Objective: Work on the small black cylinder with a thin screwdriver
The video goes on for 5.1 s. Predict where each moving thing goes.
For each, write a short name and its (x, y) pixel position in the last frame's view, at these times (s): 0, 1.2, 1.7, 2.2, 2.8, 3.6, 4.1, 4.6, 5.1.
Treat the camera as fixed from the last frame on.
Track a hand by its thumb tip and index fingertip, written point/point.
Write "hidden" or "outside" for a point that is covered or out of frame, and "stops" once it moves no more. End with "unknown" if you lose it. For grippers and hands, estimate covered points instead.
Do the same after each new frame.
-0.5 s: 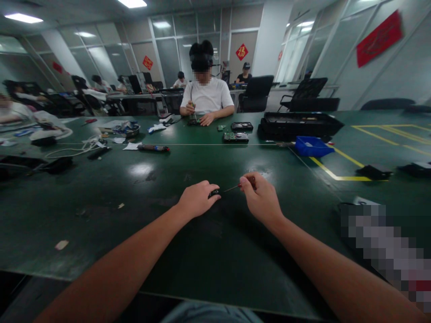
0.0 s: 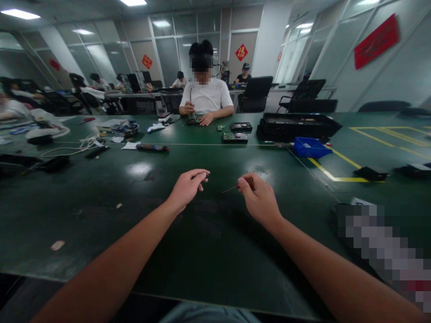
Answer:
small black cylinder with silver rim: hidden hidden hidden (47, 184) (170, 173) (209, 189) stops
thin red-handled screwdriver: (238, 187) (236, 188) (236, 189) (235, 188) (236, 188) (229, 195) (233, 184) stops
right hand: (240, 179)/(239, 183) (238, 180)/(236, 185) (237, 181)/(236, 185) (236, 181)/(235, 186) (237, 181)/(236, 186) (229, 188)/(229, 192) (238, 181)/(236, 179) (238, 180)/(237, 180) (235, 185)/(236, 186)

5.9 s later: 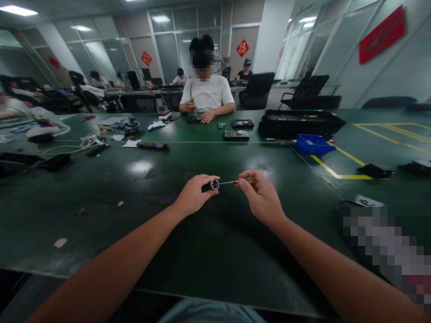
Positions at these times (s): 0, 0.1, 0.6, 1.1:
right hand: (240, 179)/(238, 177) (241, 176)/(239, 176) (250, 170)/(246, 174) (240, 178)/(237, 179)

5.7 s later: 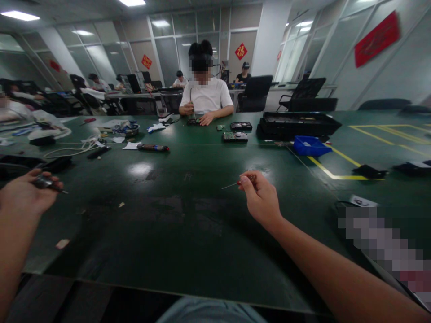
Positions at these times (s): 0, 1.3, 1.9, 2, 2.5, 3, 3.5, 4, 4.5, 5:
small black cylinder with silver rim: hidden (208, 183) (213, 190) stops
right hand: (242, 177)/(240, 179) (243, 177)/(241, 179) (245, 176)/(242, 176) (244, 177)/(241, 175) (244, 177)/(241, 177) (243, 176)/(240, 177) (237, 184)/(234, 184) (245, 173)/(240, 176) (246, 172)/(243, 176) (240, 177)/(238, 180)

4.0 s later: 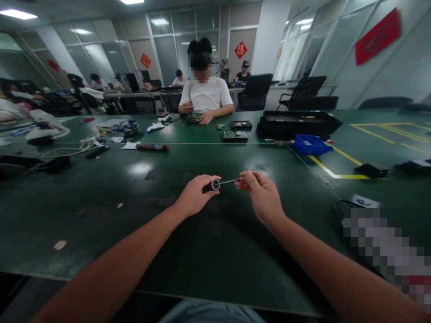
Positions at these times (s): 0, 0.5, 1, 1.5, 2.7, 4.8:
small black cylinder with silver rim: (211, 187) (212, 188) (212, 190) (210, 185) (191, 178) hidden
small round end cap: (215, 186) (216, 188) (216, 191) (220, 195) hidden hidden
left hand: (217, 191)/(221, 178) (217, 193)/(222, 181) (216, 196)/(222, 184) (215, 190)/(217, 179) (200, 168)/(203, 172) unknown

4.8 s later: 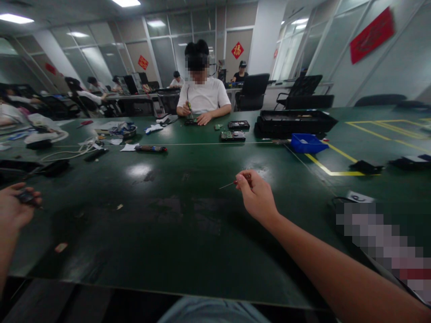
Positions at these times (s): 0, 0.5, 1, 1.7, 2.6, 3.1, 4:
small black cylinder with silver rim: hidden (87, 169) (178, 166) (208, 188) stops
right hand: (239, 176)/(236, 179) (239, 175)/(237, 179) (239, 175)/(237, 179) (236, 177)/(235, 181) (234, 178)/(237, 185) (233, 183)/(230, 183) (245, 170)/(242, 175)

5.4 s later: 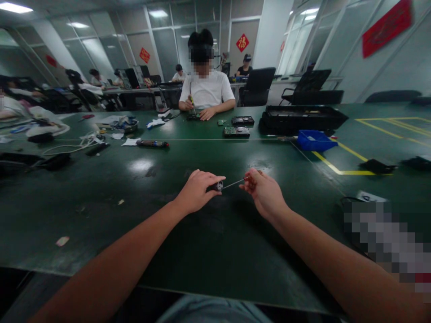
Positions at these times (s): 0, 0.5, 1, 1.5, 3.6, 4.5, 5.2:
small black cylinder with silver rim: (215, 187) (213, 188) (212, 184) (215, 185) hidden hidden (46, 184)
right hand: (251, 166)/(248, 174) (243, 171)/(240, 175) (243, 173)/(242, 177) (245, 172)/(243, 175) (241, 175)/(239, 178) stops

